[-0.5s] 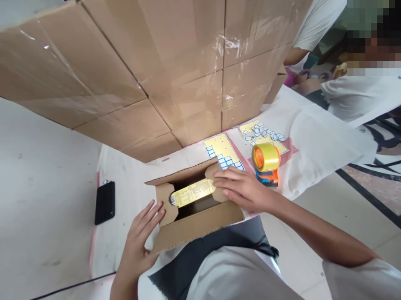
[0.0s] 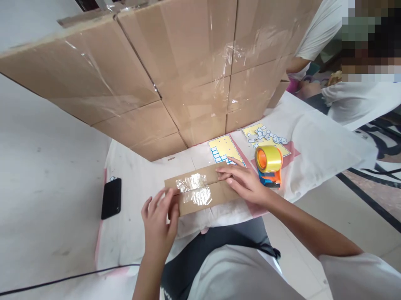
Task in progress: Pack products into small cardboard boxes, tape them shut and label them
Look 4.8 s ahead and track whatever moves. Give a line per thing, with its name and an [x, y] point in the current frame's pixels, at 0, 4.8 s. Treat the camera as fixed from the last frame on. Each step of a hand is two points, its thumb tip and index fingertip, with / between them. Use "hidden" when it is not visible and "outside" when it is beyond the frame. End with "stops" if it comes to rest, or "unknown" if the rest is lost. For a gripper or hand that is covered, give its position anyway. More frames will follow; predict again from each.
small cardboard box: [199, 189] [182, 186]
left hand: [180, 206]/[173, 189] [199, 228]/[187, 209]
right hand: [226, 180]/[216, 172] [204, 231]/[206, 237]

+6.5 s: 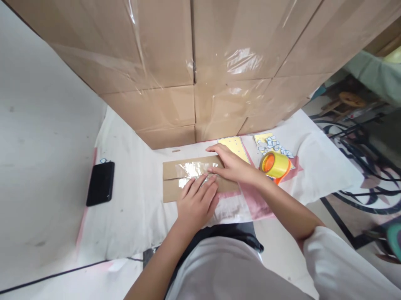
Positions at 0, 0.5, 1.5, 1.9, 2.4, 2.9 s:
small cardboard box: [199, 178] [201, 179] [190, 172] [192, 172] [179, 173] [179, 173]
yellow sheet of blue-edged labels: [234, 149] [234, 149] [233, 159] [233, 156] [247, 158] [251, 174]
strip of clear tape: [197, 172] [201, 172] [193, 164] stops
left hand: [216, 193]/[218, 184] [223, 192]/[220, 180] [210, 187]/[208, 168] [213, 182]/[214, 166] [238, 189]/[234, 166] [236, 193]/[231, 177]
right hand: [210, 167]/[206, 152] [218, 174]/[206, 159] [234, 164]/[250, 150] [239, 154]/[242, 146] [256, 160]/[256, 151] [236, 182]/[229, 170]

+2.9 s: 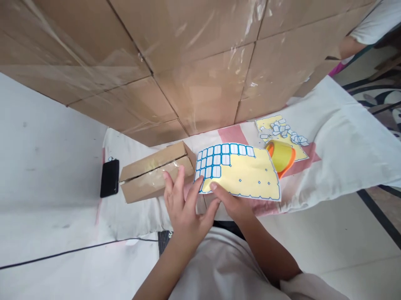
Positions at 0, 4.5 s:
small cardboard box: [157, 172] [171, 174]
yellow sheet of blue-edged labels: [236, 171] [222, 157]
right hand: [210, 183]/[209, 167] [197, 166]/[200, 166]

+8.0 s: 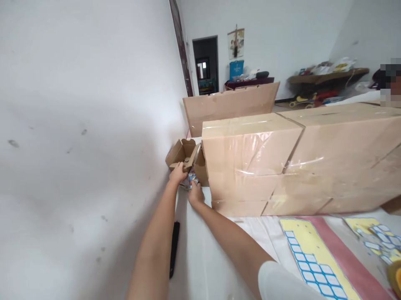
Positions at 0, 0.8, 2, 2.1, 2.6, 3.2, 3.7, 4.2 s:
small cardboard box: [184, 158] outside outside outside outside outside outside outside
orange tape dispenser with yellow roll: [395, 279] [395, 279] [395, 279] [395, 279] [395, 279] [395, 279] [395, 279] outside
colorful snack bag: [192, 178] outside outside outside outside outside hidden hidden
left hand: [189, 170]/[186, 166] outside/[179, 295] outside outside outside outside outside outside
right hand: [191, 191]/[189, 184] outside unknown

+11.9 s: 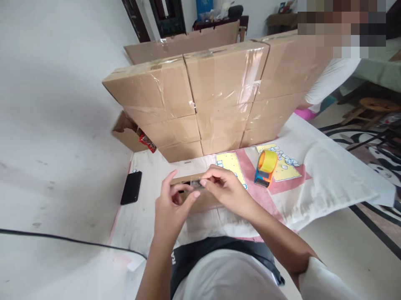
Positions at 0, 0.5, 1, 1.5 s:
strip of clear tape: [195, 187] [203, 193] [202, 192] [203, 189]
left hand: [196, 190]/[177, 171] [202, 203]/[191, 179] [204, 209]/[191, 180] [201, 207]/[195, 183]
right hand: [201, 180]/[204, 188] [215, 188]/[219, 192] [206, 184]/[208, 184] [228, 167]/[232, 165]

